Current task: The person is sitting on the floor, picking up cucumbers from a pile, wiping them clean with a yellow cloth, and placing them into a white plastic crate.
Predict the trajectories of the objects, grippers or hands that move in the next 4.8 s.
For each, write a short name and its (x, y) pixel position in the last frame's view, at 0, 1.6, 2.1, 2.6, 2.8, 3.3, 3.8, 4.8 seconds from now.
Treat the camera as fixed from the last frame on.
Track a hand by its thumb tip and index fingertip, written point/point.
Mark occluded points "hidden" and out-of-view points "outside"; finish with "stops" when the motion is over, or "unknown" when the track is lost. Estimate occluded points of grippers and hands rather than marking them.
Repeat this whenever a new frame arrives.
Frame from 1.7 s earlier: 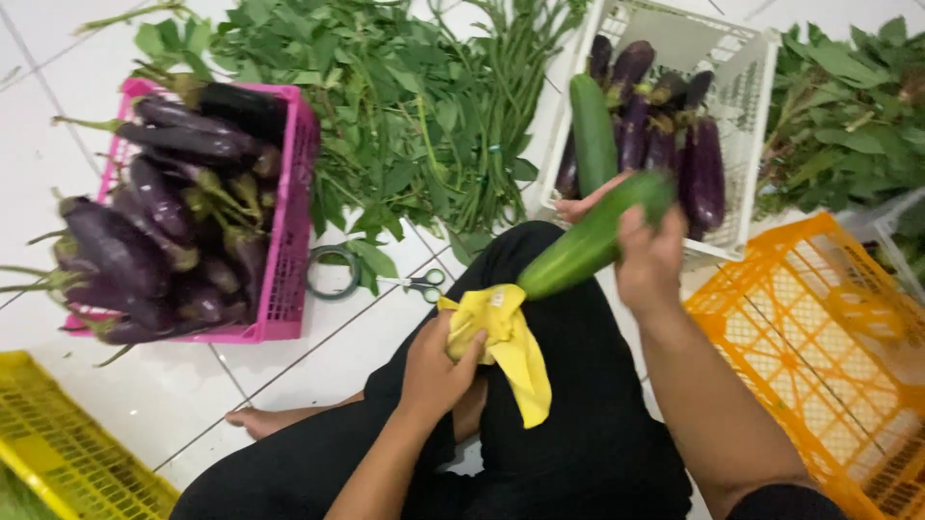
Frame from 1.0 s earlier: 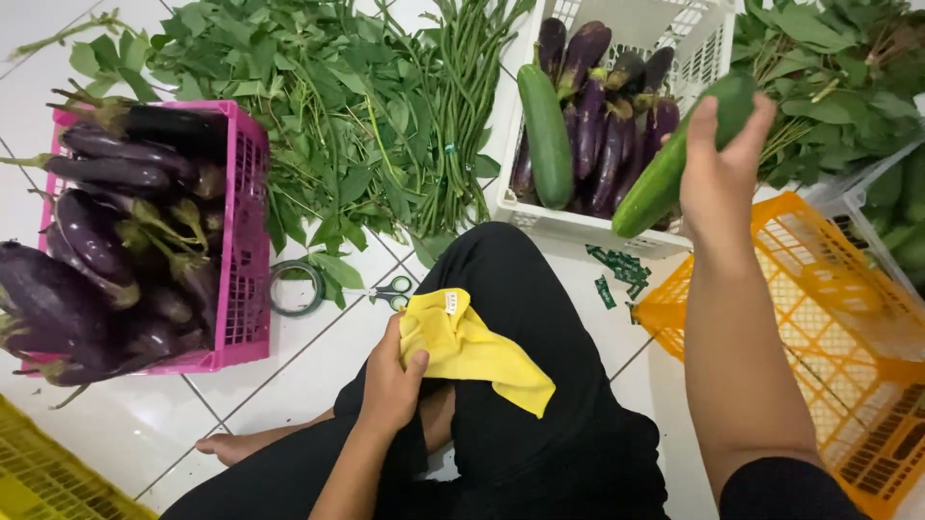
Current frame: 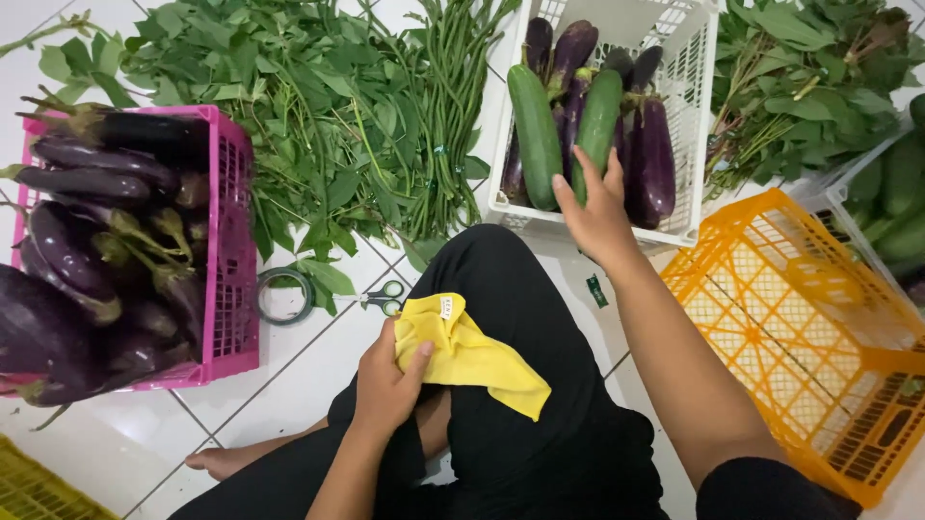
yellow cloth: (465, 351) hidden hidden (436, 366) (448, 348) (448, 348) (351, 221) (279, 290)
purple eggplant: hidden outside outside outside (699, 192) (333, 310) (234, 307) (266, 333)
right hand: (558, 183)/(576, 151) (890, 258)/outside outside outside (726, 253)/(716, 210) (399, 306)/(362, 281) (351, 211)/(345, 211) (336, 288)/(306, 242)

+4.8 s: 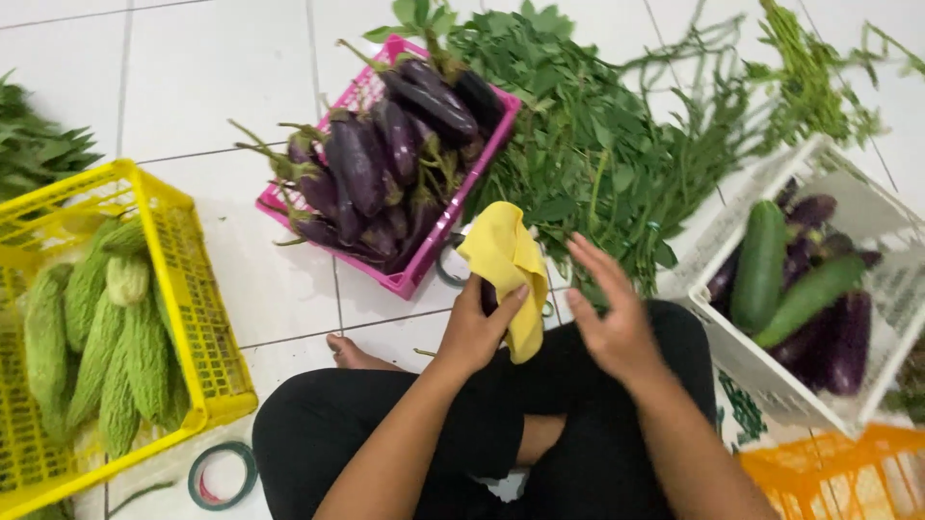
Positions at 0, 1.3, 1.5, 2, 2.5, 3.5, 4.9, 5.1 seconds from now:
yellow cloth: (506, 270) (518, 301) (517, 302) (525, 300) (517, 294) (500, 250) (570, 235) (523, 266)
purple eggplant: (490, 296) (505, 330) (504, 331) (511, 330) (503, 326) (486, 285) (509, 266) (493, 234)
orange plastic crate: (846, 480) outside outside outside (688, 152) (634, 115) stops
left hand: (527, 292)/(499, 264) (530, 333)/(513, 314) (532, 334)/(515, 317) (541, 332)/(522, 311) (535, 329)/(519, 311) (526, 283)/(480, 251) (527, 288)/(502, 241) (503, 288)/(483, 235)
right hand: (578, 296)/(571, 251) outside outside outside (763, 219)/(745, 222) (569, 230)/(561, 209) (533, 256)/(557, 207) (544, 252)/(558, 212)

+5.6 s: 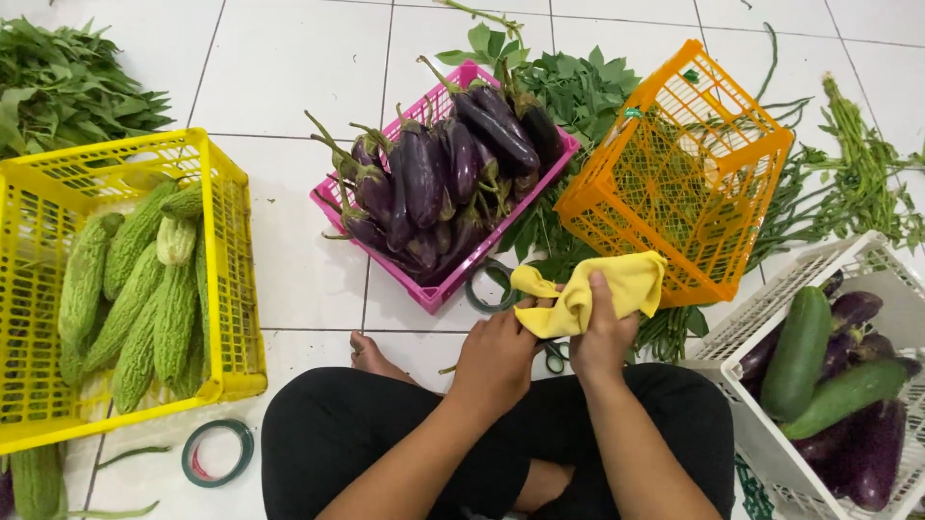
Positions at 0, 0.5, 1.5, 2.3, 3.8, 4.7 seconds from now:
yellow cloth: (596, 292) (611, 290) (598, 323) (626, 307) (563, 287) (484, 355)
purple eggplant: (543, 308) (551, 334) (540, 309) (528, 312) (548, 346) (488, 307)
left hand: (540, 341)/(543, 312) (564, 417)/(538, 420) (548, 381)/(560, 357) (513, 327)/(532, 297) (536, 343)/(536, 304) (465, 293)/(486, 279)
right hand: (601, 277)/(608, 272) (631, 284)/(611, 278) (599, 309)/(577, 289) (626, 306)/(631, 280) (568, 314)/(579, 275) (496, 390)/(477, 358)

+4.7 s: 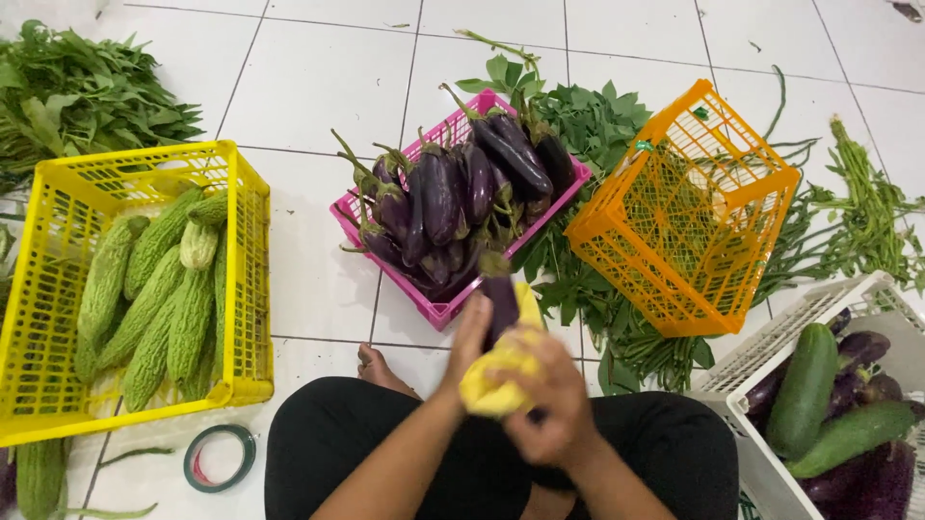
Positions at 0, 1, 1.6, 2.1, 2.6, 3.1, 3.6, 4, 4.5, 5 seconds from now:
yellow cloth: (499, 368) (516, 355) (488, 375) (540, 341) (601, 310) (491, 384) (547, 335) (546, 335) (516, 353) (568, 328)
purple eggplant: (504, 321) (510, 308) (484, 306) (532, 331) (569, 370) (497, 314) (534, 369) (536, 352) (530, 330) (542, 380)
left hand: (481, 306)/(502, 293) (490, 312)/(512, 294) (462, 302)/(485, 286) (506, 317)/(528, 302) (554, 362)/(569, 338) (475, 302)/(500, 294) (537, 347)/(544, 327) (529, 330)/(544, 327) (538, 340)/(554, 335) (537, 341)/(553, 332)
right hand: (509, 404)/(492, 371) (521, 365)/(530, 315) (492, 410)/(471, 373) (535, 375)/(530, 340) (597, 326)/(598, 288) (474, 431)/(454, 404) (527, 373)/(524, 343) (524, 367)/(520, 339) (466, 423)/(468, 396) (566, 349)/(553, 325)

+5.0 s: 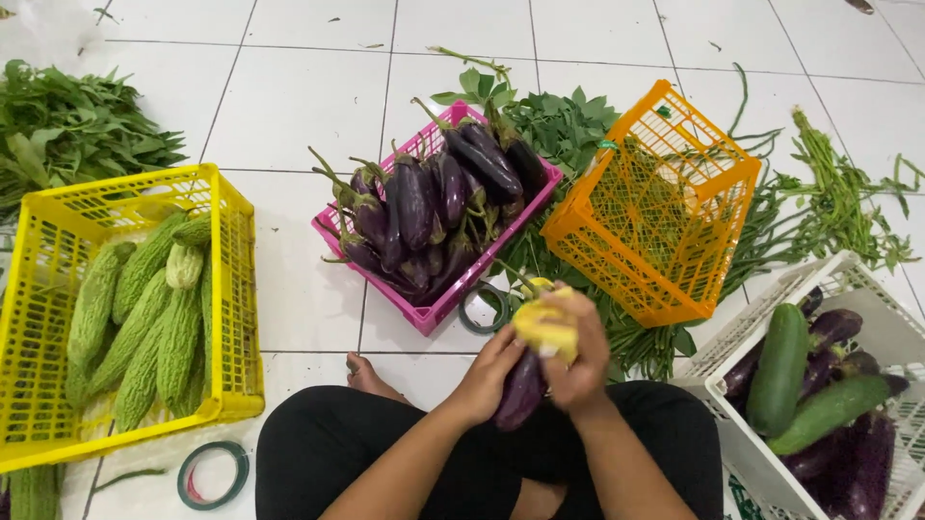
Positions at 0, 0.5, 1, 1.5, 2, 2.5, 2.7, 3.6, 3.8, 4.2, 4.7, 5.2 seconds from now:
yellow cloth: (545, 325) (531, 355) (476, 382) (573, 324) (530, 345) (530, 339) (483, 377) (522, 334) (572, 319) (493, 361) (539, 325) (565, 315)
purple eggplant: (525, 378) (518, 366) (490, 317) (541, 366) (510, 328) (499, 326) (457, 304) (513, 316) (535, 350) (473, 302) (516, 338) (549, 351)
left hand: (519, 341)/(534, 332) (520, 350)/(536, 335) (482, 323)/(494, 304) (529, 356)/(534, 334) (500, 335)/(501, 308) (488, 327)/(488, 304) (453, 313)/(455, 281) (503, 325)/(508, 287) (537, 357)/(526, 309) (456, 313)/(468, 278) (513, 335)/(508, 298) (545, 363)/(534, 317)
right hand: (543, 345)/(531, 324) (513, 403)/(503, 374) (463, 439)/(448, 388) (574, 345)/(586, 275) (530, 362)/(544, 294) (514, 375)/(525, 302) (469, 387)/(488, 316) (516, 368)/(535, 312) (569, 321)/(596, 282) (478, 384)/(493, 313) (536, 334)/(554, 279) (577, 320)/(590, 270)

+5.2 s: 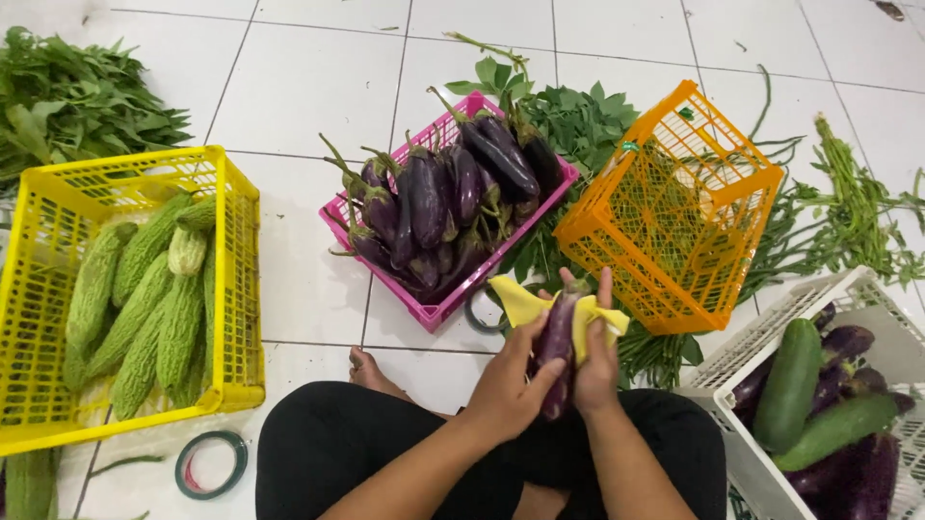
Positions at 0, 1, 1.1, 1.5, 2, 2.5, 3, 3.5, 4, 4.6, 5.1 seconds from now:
yellow cloth: (575, 315) (497, 372) (489, 375) (555, 341) (538, 355) (499, 360) (532, 350) (581, 338) (505, 372) (503, 375) (485, 379)
purple eggplant: (558, 351) (507, 317) (499, 321) (540, 381) (532, 324) (506, 324) (524, 364) (547, 381) (533, 332) (514, 322) (494, 317)
left hand: (554, 363)/(543, 316) (481, 321)/(505, 304) (476, 318)/(501, 302) (525, 355)/(541, 343) (535, 356)/(543, 317) (499, 329)/(514, 305) (533, 358)/(545, 330) (530, 361)/(552, 337) (503, 333)/(531, 338) (482, 334)/(502, 303) (467, 315)/(499, 294)
right hand: (588, 320)/(602, 270) (478, 415)/(470, 374) (463, 425)/(451, 389) (540, 354)/(531, 328) (513, 392)/(519, 348) (468, 438)/(455, 402) (513, 398)/(499, 357) (571, 359)/(567, 305) (489, 431)/(479, 398) (491, 454)/(476, 401) (480, 457)/(457, 399)

